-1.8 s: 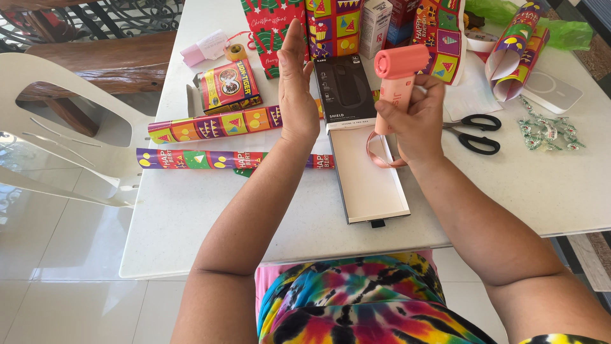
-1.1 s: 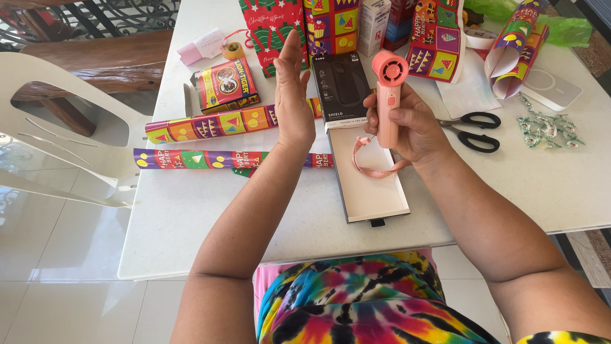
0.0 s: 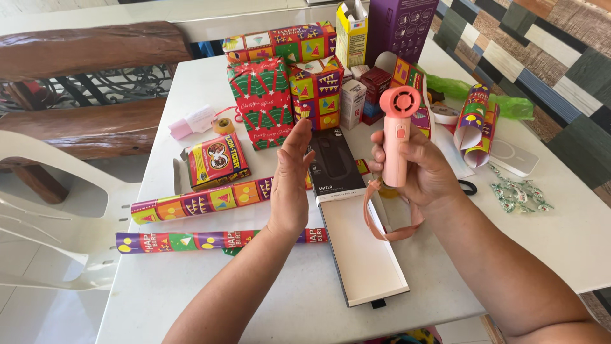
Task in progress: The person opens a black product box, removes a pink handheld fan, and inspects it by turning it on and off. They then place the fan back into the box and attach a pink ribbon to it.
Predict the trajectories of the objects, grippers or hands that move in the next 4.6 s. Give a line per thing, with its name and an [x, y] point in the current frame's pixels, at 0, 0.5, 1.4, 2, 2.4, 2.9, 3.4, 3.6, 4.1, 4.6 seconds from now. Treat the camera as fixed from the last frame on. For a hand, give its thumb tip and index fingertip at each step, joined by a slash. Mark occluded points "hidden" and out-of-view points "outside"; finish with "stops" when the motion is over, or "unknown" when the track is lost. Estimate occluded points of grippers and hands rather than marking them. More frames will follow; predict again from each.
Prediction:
pink handheld fan: [397, 134] [367, 108] [359, 111] [358, 114] stops
pink ribbon lanyard: [384, 225] [370, 202] [361, 191] stops
left hand: [279, 151]/[300, 123] [333, 136]/[327, 105] [324, 128]/[312, 96] [325, 128]/[313, 97] [326, 129]/[314, 97] stops
right hand: [404, 147]/[389, 124] [370, 118]/[364, 96] [366, 110]/[354, 102] [362, 115]/[352, 105] stops

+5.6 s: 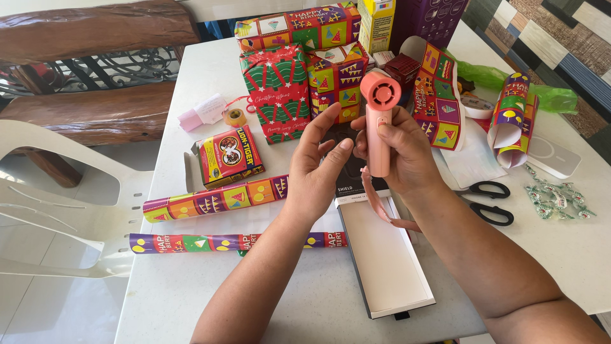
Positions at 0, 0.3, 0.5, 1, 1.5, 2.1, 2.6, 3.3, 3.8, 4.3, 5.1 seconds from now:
pink handheld fan: [379, 121] [376, 123] [376, 123] [366, 121] [356, 121] [348, 120] [343, 123] [343, 123] [340, 121] [363, 122] [449, 125]
pink ribbon lanyard: [381, 210] [380, 211] [380, 211] [382, 212] [385, 210] [384, 210] [387, 210] [389, 212] [395, 213] [401, 216] [398, 191]
left hand: [347, 144]/[334, 107] [348, 144]/[335, 107] [348, 144]/[335, 108] [352, 147]/[342, 112] [353, 146]/[347, 119] [341, 140]/[339, 114] [329, 137]/[342, 114] [329, 136]/[342, 116] [331, 134]/[334, 116] [361, 152]/[351, 120] [390, 179]/[394, 185]
right hand: [384, 126]/[376, 113] [381, 127]/[374, 113] [381, 127]/[375, 113] [366, 134]/[374, 112] [361, 135]/[375, 111] [358, 141]/[370, 112] [353, 161]/[368, 116] [371, 146]/[354, 119] [374, 135]/[364, 125] [375, 141]/[372, 128] [440, 132]/[432, 111]

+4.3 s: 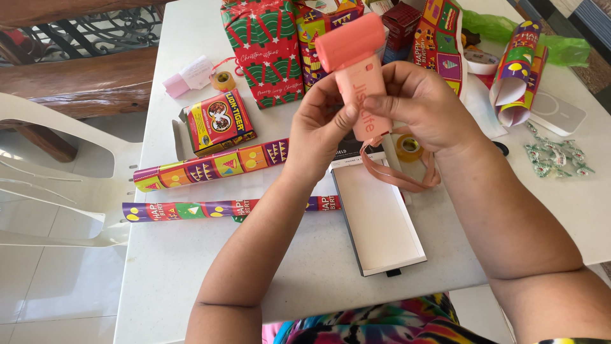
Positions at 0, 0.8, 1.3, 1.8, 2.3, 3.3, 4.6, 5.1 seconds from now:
pink handheld fan: [359, 76] [458, 79] [418, 120] [395, 151] [384, 149] [400, 99] [375, 189] [365, 200]
pink ribbon lanyard: [399, 178] [396, 150] [372, 115] [375, 64] [361, 53] [363, 141] [333, 107] [371, 118]
left hand: [358, 110]/[346, 75] [387, 137]/[392, 144] [385, 73]/[372, 79] [375, 17]/[373, 26] [351, 20]/[348, 28] [371, 111]/[379, 100] [282, 67]/[277, 84] [348, 84]/[345, 89]
right hand: [372, 97]/[369, 84] [445, 84]/[436, 61] [447, 94]/[392, 115] [427, 101]/[371, 127] [408, 94]/[357, 136] [392, 87]/[383, 76] [373, 196]/[369, 149] [375, 208]/[365, 178]

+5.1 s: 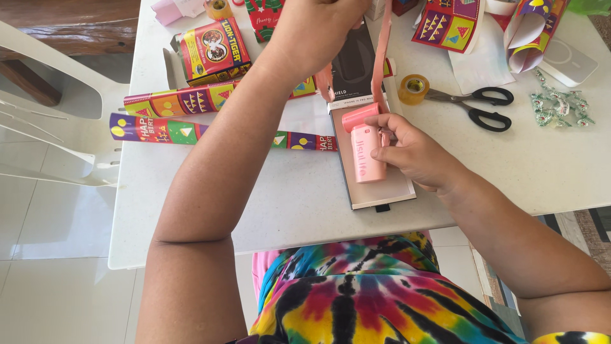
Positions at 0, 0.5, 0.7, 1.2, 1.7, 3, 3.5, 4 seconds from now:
pink ribbon lanyard: [381, 48] [388, 70] [401, 73] [437, 88] [446, 109] [435, 108] [460, 148] [474, 129]
left hand: [360, 4]/[356, 11] [372, 25]/[370, 25] [385, 17]/[389, 38] [427, 125]/[435, 97] [406, 103]/[401, 81] [389, 98]/[391, 89] [387, 102]/[392, 100] unknown
right hand: [375, 151]/[366, 123] [422, 107]/[419, 79] [442, 80]/[442, 64] [450, 53]/[424, 65] [446, 77]/[431, 79] [462, 127]/[465, 121] [490, 125]/[491, 124] [507, 117]/[504, 117]

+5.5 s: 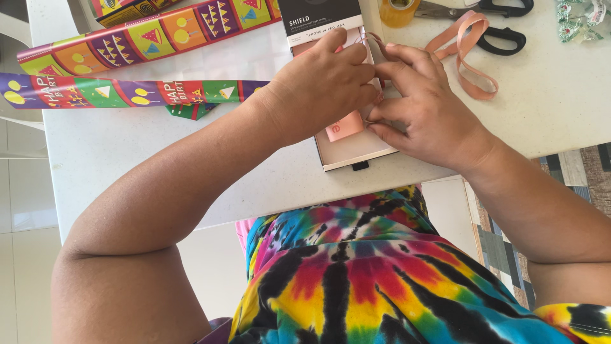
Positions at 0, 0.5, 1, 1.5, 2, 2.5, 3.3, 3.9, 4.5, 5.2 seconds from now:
pink handheld fan: [344, 117] [355, 100] [359, 107] [360, 110] [361, 110] [365, 110] [371, 119] [317, 52] [355, 83] [352, 84]
pink ribbon lanyard: [465, 53] [461, 34] [455, 37] [446, 39] [447, 38] [450, 34] [438, 36] [449, 31] stops
left hand: [331, 105]/[359, 94] [337, 115]/[358, 88] [343, 118]/[363, 100] [345, 118]/[356, 101] [348, 116]/[362, 95] [354, 121]/[371, 106] [375, 105]/[359, 102] [371, 104]/[356, 99] [366, 105]/[374, 99] [358, 100]/[361, 89]
right hand: [374, 131]/[375, 119] [387, 125]/[391, 111] [376, 134]/[381, 109] [376, 137]/[377, 114] [380, 137]/[378, 114] [395, 131]/[393, 107] [401, 104]/[410, 100] [369, 124]/[389, 113] stops

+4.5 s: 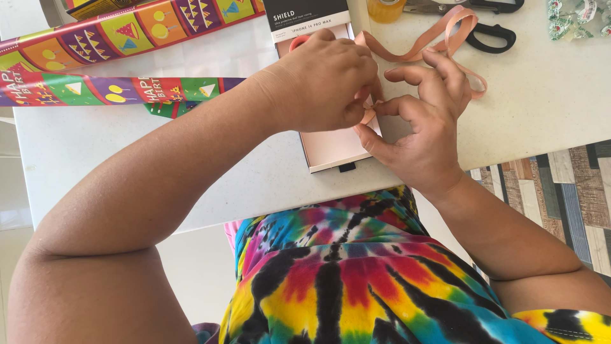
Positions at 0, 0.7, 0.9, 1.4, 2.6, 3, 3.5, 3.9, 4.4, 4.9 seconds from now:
pink handheld fan: [344, 86] [341, 87] [344, 86] [363, 114] [357, 113] [338, 85] [358, 113] [348, 101] stops
left hand: [355, 109]/[364, 103] [347, 103]/[350, 92] [354, 102]/[362, 86] [364, 108]/[349, 99] [361, 105]/[354, 95] [358, 104]/[360, 89] [362, 108]/[360, 98] [355, 108]/[359, 101] [334, 97]/[359, 96] [358, 110]/[357, 101]
right hand: [359, 128]/[378, 120] [357, 127]/[375, 119] [358, 125]/[377, 119] [356, 124]/[379, 118] [354, 127]/[383, 109] [360, 125]/[377, 110] [358, 124]/[374, 108] [354, 125]/[378, 112] [384, 112]/[395, 106] [392, 95]/[396, 101]

